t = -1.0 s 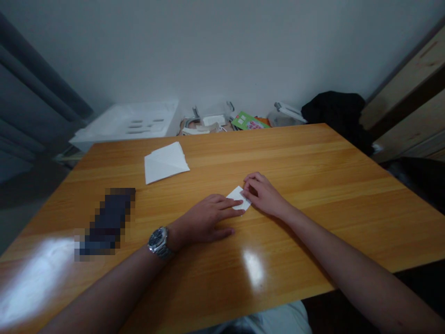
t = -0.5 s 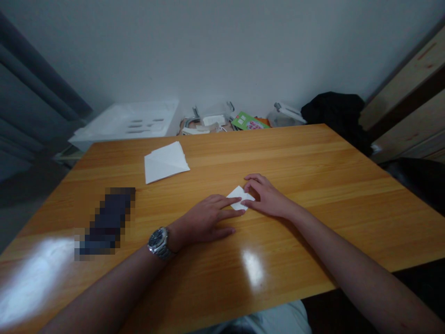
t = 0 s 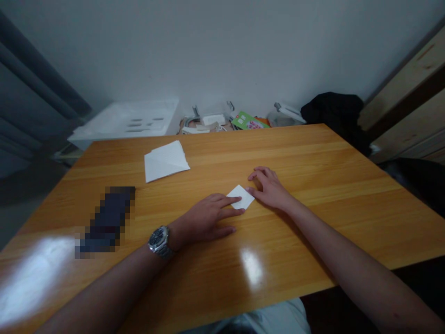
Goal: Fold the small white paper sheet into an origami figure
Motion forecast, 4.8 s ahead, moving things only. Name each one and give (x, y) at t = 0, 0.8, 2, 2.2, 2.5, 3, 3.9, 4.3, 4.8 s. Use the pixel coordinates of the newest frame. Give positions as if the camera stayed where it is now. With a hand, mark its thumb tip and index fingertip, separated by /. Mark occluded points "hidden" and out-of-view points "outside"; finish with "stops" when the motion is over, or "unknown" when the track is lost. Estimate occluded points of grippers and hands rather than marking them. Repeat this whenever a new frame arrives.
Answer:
small folded white paper: (240, 198) (240, 198) (240, 198) (240, 198) (240, 198) (236, 197) (231, 196) stops
left hand: (234, 231)/(245, 213) (234, 233)/(244, 216) (235, 232)/(244, 216) (235, 232)/(242, 209) (235, 231)/(242, 204) (235, 230)/(243, 203) (232, 212)/(231, 202) (230, 210)/(230, 204) (226, 200)/(227, 199)
right hand: (249, 188)/(250, 180) (245, 195)/(248, 181) (242, 207)/(240, 187) (242, 207)/(240, 186) (241, 211)/(239, 186) (246, 194)/(242, 184) (243, 202)/(236, 200) stops

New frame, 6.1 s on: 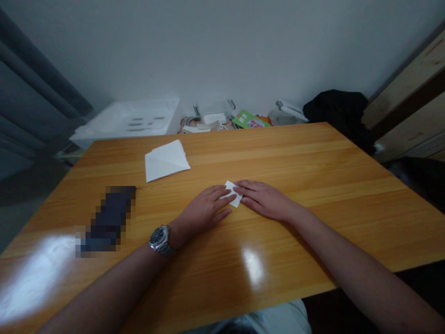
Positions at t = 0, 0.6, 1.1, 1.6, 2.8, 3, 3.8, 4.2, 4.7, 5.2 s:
left hand: (230, 211)/(235, 197) (234, 216)/(239, 198) (235, 218)/(242, 199) (236, 219)/(246, 203) (233, 218)/(239, 203) (234, 217)/(237, 200) (234, 217)/(239, 201) (234, 217)/(238, 201) (232, 218)/(238, 200) (230, 216)/(240, 204)
right hand: (243, 201)/(232, 190) (250, 194)/(242, 187) (250, 193)/(243, 188) (251, 192)/(243, 190) (250, 190)/(246, 190) (251, 196)/(241, 193) (249, 198)/(237, 189) (247, 197)/(238, 187) (247, 200)/(236, 191) (247, 199)/(236, 190)

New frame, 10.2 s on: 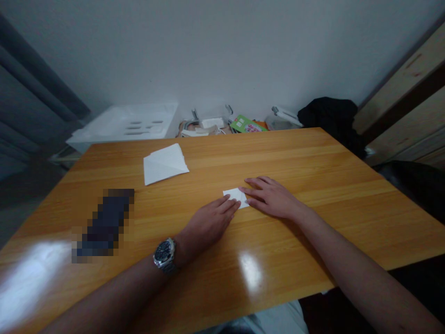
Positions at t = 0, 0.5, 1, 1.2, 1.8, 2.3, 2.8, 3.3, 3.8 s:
right hand: (249, 200)/(240, 189) (248, 202)/(237, 190) (246, 208)/(234, 193) (246, 213)/(234, 196) (246, 204)/(236, 191) (243, 200)/(235, 188) stops

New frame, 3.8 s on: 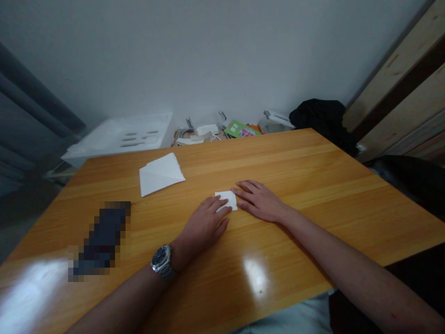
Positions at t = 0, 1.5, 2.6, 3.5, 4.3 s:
left hand: (226, 220)/(232, 211) (226, 214)/(226, 201) (226, 215)/(227, 207) (225, 213)/(228, 208) (222, 207)/(221, 203)
right hand: (240, 204)/(232, 191) (240, 210)/(231, 202) (239, 213)/(232, 205) (235, 207)/(233, 208) (238, 199)/(237, 197)

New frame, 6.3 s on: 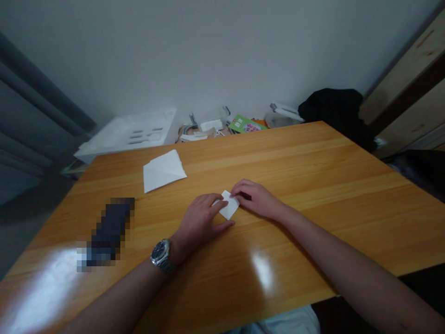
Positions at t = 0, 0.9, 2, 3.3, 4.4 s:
left hand: (231, 221)/(229, 205) (229, 220)/(231, 207) (229, 230)/(232, 221) (227, 229)/(236, 216) (228, 232)/(236, 220)

